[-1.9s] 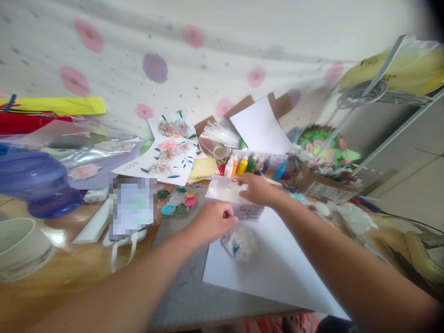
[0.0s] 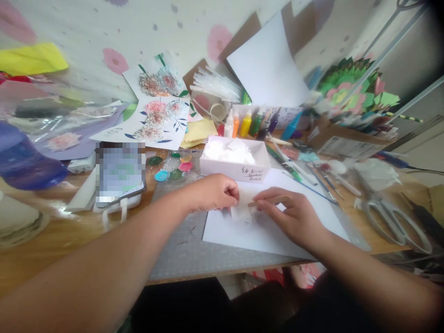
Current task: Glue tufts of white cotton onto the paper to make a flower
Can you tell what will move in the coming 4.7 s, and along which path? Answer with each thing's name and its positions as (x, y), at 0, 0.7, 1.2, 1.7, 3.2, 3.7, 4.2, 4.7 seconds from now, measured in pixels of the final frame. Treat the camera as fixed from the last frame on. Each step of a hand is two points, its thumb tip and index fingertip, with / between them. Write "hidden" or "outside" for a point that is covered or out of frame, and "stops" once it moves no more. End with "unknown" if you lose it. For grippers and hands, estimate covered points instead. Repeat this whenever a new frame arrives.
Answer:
wooden craft stick: (276, 205) (261, 202) (259, 194) (265, 210) hidden (272, 205) (261, 195) (263, 208)
thin white tissue square: hidden hidden hidden hidden (244, 177) (241, 201) (247, 195) (245, 195)
left hand: (238, 204)/(236, 206) (236, 203)/(237, 205) (236, 215)/(235, 204) (239, 203)/(234, 199) (246, 184)/(238, 187) (238, 199)/(237, 198) (240, 205)/(237, 205) (239, 206)/(238, 206)
right hand: (261, 201)/(256, 207) (250, 207)/(245, 208) (256, 194)/(255, 205) (257, 212)/(251, 217) (263, 168)/(254, 181) (251, 203)/(249, 211) (257, 192)/(256, 203) (246, 210)/(242, 213)

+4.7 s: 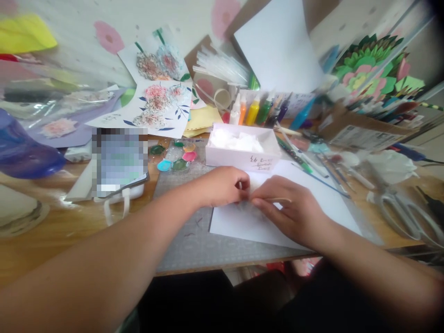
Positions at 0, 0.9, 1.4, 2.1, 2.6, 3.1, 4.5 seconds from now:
wooden craft stick: (276, 200) (287, 209) (285, 201) (281, 192) (277, 194) hidden hidden
right hand: (257, 202)/(252, 205) (267, 209)/(260, 212) (265, 201)/(259, 205) (262, 193)/(257, 199) (264, 193)/(260, 202) (286, 145)/(277, 153) (265, 197)/(269, 197)

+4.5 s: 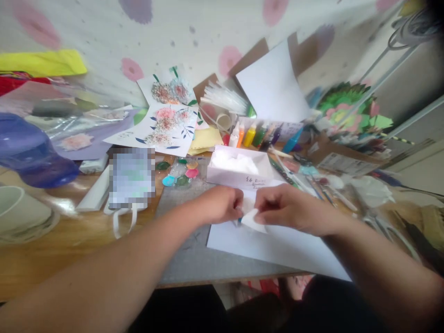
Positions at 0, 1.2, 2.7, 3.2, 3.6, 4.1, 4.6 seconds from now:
wooden craft stick: hidden (264, 210) (267, 217) (267, 210) (274, 216) (267, 213) (269, 209)
thin white tissue square: (254, 221) (251, 209) (247, 207) (252, 207) stops
left hand: (238, 215)/(237, 213) (245, 216)/(242, 214) (238, 223)/(238, 224) (239, 220)/(240, 221) (240, 216)/(238, 215) (242, 221)/(239, 215) (249, 224)/(240, 212)
right hand: (258, 217)/(262, 217) (264, 203)/(265, 220) (253, 214)/(250, 219) (262, 209)/(260, 218) (262, 218)/(259, 226) (261, 214)/(258, 220) (266, 210)/(267, 217)

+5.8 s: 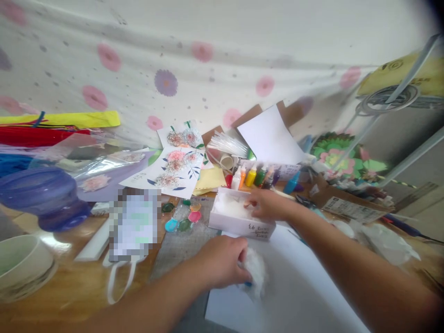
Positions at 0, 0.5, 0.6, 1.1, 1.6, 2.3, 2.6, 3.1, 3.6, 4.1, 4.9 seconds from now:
thin white tissue square: hidden hidden hidden hidden hidden (276, 214) (287, 251) (292, 249) (291, 250) (290, 262) (290, 253)
right hand: (256, 211)/(248, 209) (256, 210)/(249, 205) (256, 205)/(252, 204) (262, 198)/(257, 202) (266, 211)/(260, 207) (278, 209)/(278, 206) (296, 253)/(298, 256) (309, 249)/(311, 251) (307, 254)/(307, 255) (300, 273)/(301, 274) (301, 250)/(298, 253)

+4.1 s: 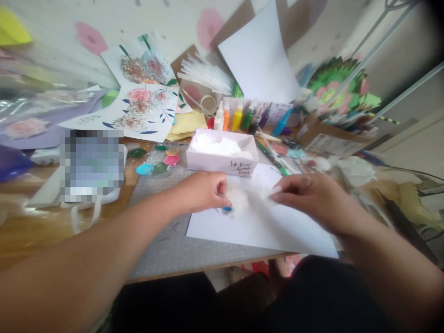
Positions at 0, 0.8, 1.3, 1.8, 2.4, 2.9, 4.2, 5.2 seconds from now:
wooden craft stick: hidden (284, 178) (250, 198) (240, 202) (273, 233) (244, 247) (291, 195) (274, 196)
fluffy white flower: (235, 202) (232, 198) (229, 196) (226, 196) (233, 199) stops
thin white tissue square: (264, 189) (266, 185) (231, 191) (228, 195) (234, 198) hidden hidden hidden
left hand: (229, 205)/(220, 195) (226, 203)/(217, 196) (227, 202)/(219, 195) (220, 213)/(222, 205) (219, 212)/(217, 211) (222, 206)/(219, 205) (224, 217)/(218, 198) (215, 204)/(217, 199)
right hand: (273, 195)/(273, 197) (276, 181)/(274, 183) (236, 208)/(238, 211) (230, 208)/(227, 211) (249, 232)/(240, 226) (235, 234)/(221, 224) (275, 194)/(270, 186) (265, 194)/(262, 191)

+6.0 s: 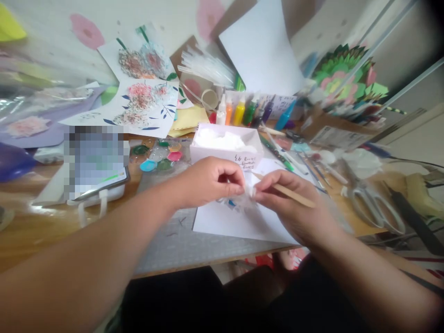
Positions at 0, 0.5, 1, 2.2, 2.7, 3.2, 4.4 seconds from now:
wooden craft stick: (284, 191) (272, 220) (274, 207) (249, 233) (246, 224) (256, 231) (258, 222)
fluffy white flower: (234, 201) (234, 201) (234, 201) (237, 194) stops
thin white tissue square: (250, 187) (223, 221) (220, 225) (232, 205) hidden hidden hidden
left hand: (243, 191)/(242, 191) (222, 212)/(223, 215) (217, 218)/(220, 221) (224, 202)/(224, 203) (224, 204)/(222, 202) (222, 203)/(221, 202) (228, 204)/(221, 201)
right hand: (259, 196)/(264, 190) (254, 223)/(253, 212) (262, 209)/(260, 199) (241, 222)/(234, 224) (240, 219)/(238, 225) (247, 226)/(244, 226) (246, 217)/(242, 214)

